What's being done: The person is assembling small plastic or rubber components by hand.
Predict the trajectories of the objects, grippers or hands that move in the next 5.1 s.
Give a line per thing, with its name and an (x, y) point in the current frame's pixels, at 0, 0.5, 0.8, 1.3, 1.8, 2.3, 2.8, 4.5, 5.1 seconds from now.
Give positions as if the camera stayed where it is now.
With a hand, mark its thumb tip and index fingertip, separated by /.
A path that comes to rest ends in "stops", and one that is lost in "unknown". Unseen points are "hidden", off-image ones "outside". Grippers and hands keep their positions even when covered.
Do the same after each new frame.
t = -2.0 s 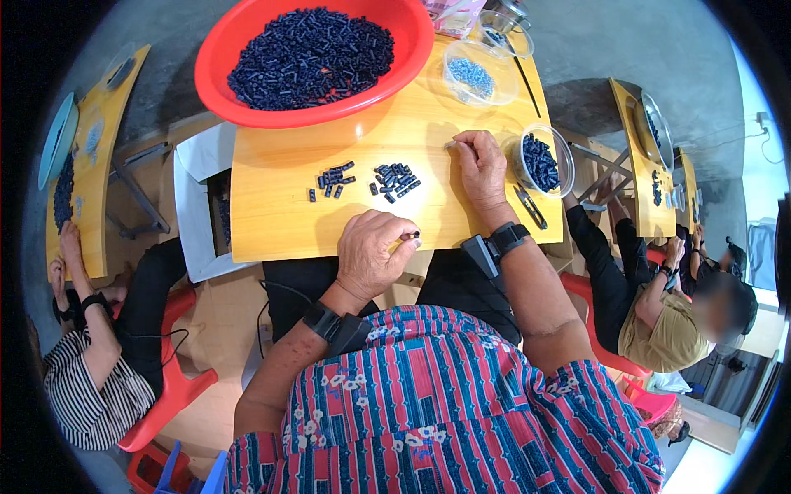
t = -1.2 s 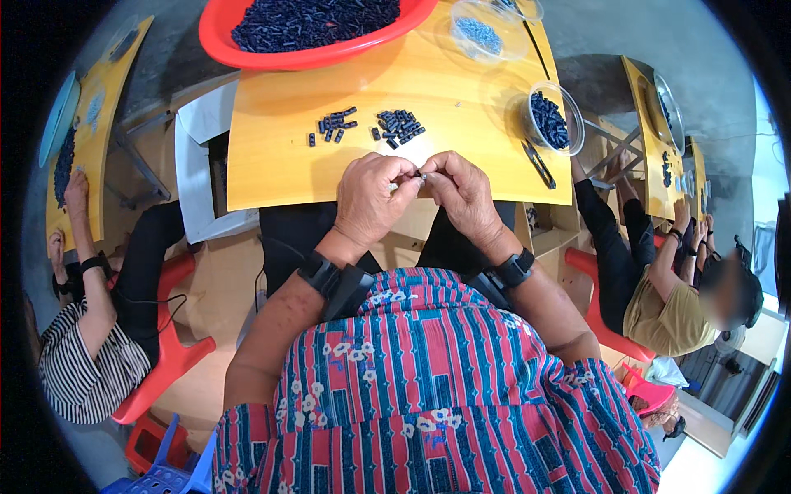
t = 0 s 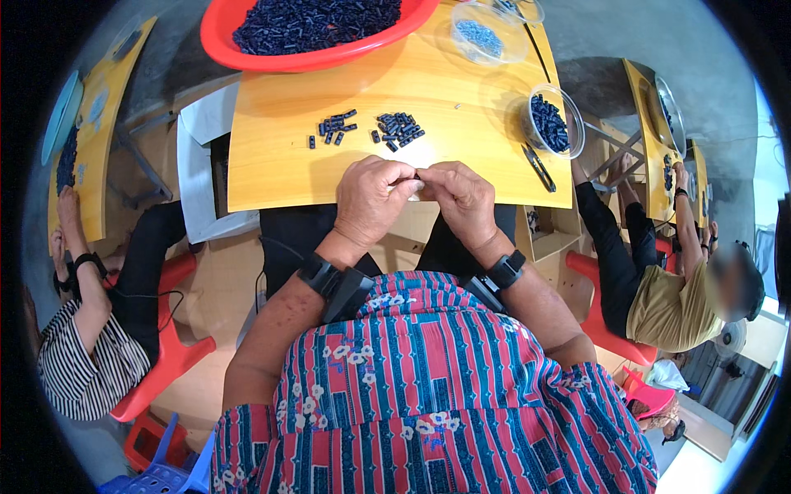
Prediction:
right hand: (431, 183)/(421, 172) (431, 172)/(430, 167) (421, 177)/(421, 173) (425, 174)/(425, 173) (428, 177)/(426, 176) (428, 189)/(423, 179) (429, 180)/(426, 178) (446, 187)/(440, 179) (443, 192)/(431, 183)

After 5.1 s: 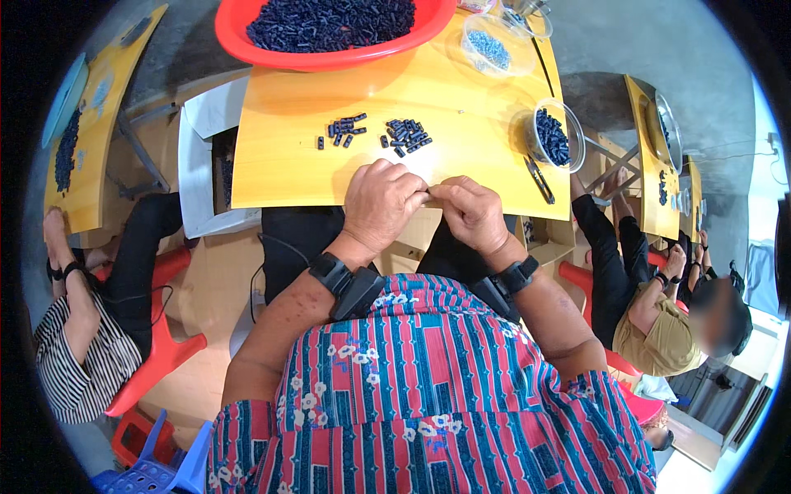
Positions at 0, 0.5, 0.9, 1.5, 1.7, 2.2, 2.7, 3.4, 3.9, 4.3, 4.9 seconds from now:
right hand: (444, 199)/(434, 189) (439, 159)/(439, 141) (432, 160)/(433, 147) (432, 152)/(430, 142) (434, 141)/(430, 131) (426, 132)/(420, 124) (437, 139)/(436, 134) (450, 139)/(443, 128) (440, 170)/(432, 166) (438, 180)/(429, 177) (437, 178)/(429, 174)

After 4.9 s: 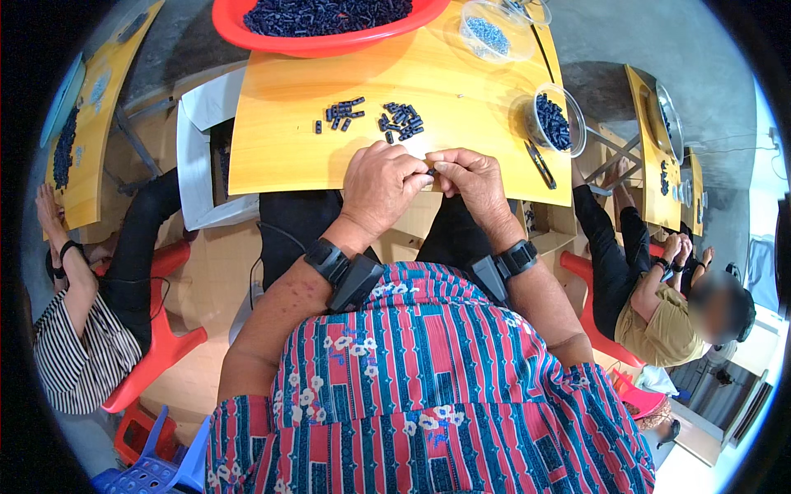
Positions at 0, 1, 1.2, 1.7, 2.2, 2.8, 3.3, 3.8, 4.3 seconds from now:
right hand: (436, 163)/(427, 160) (435, 162)/(426, 160) (436, 163)/(427, 159) (435, 164)/(428, 162) (434, 172)/(428, 168) (440, 164)/(433, 162) (430, 170)/(431, 171) (434, 164)/(434, 166) (422, 177)/(430, 173)

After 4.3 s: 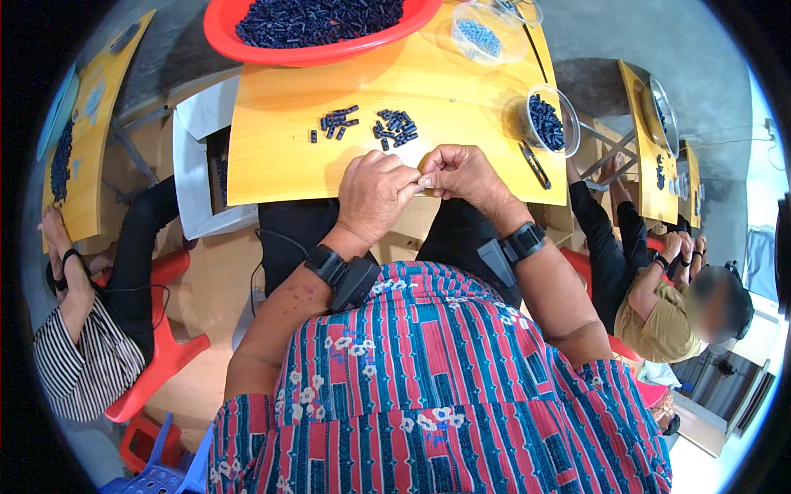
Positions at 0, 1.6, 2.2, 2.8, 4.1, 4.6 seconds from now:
left hand: (419, 187)/(412, 181) (430, 192)/(414, 189) (418, 187)/(416, 183) (379, 142)/(388, 143) outside outside
right hand: (417, 181)/(425, 178) (419, 188)/(434, 189) (460, 167)/(462, 168) (448, 133)/(444, 130) (440, 115)/(435, 116) (439, 120)/(434, 120)

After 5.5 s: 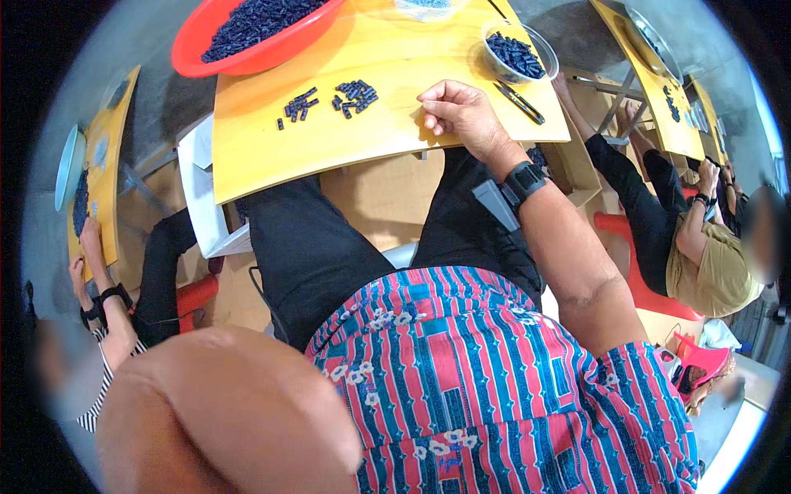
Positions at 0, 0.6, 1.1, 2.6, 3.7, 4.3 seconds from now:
left hand: outside (203, 452)/(242, 475) (200, 300)/(253, 354) (347, 151)/(338, 145) (383, 149)/(384, 138) (386, 152)/(382, 147)
right hand: (423, 102)/(419, 102) (427, 102)/(422, 100) (431, 108)/(428, 107) (388, 140)/(388, 133) (397, 142)/(396, 132) (421, 87)/(419, 78)

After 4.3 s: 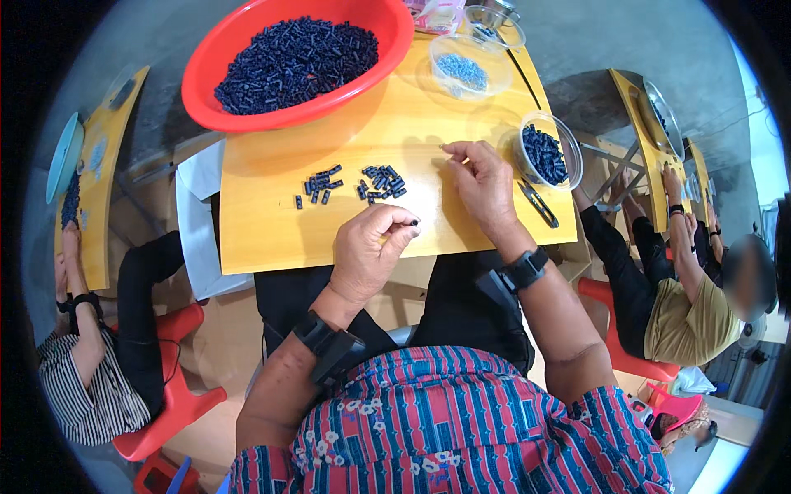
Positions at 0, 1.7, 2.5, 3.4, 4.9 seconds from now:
right hand: (447, 165)/(447, 156) (429, 208)/(431, 193) (428, 221)/(413, 207) (427, 209)/(420, 192) (430, 206)/(426, 187)

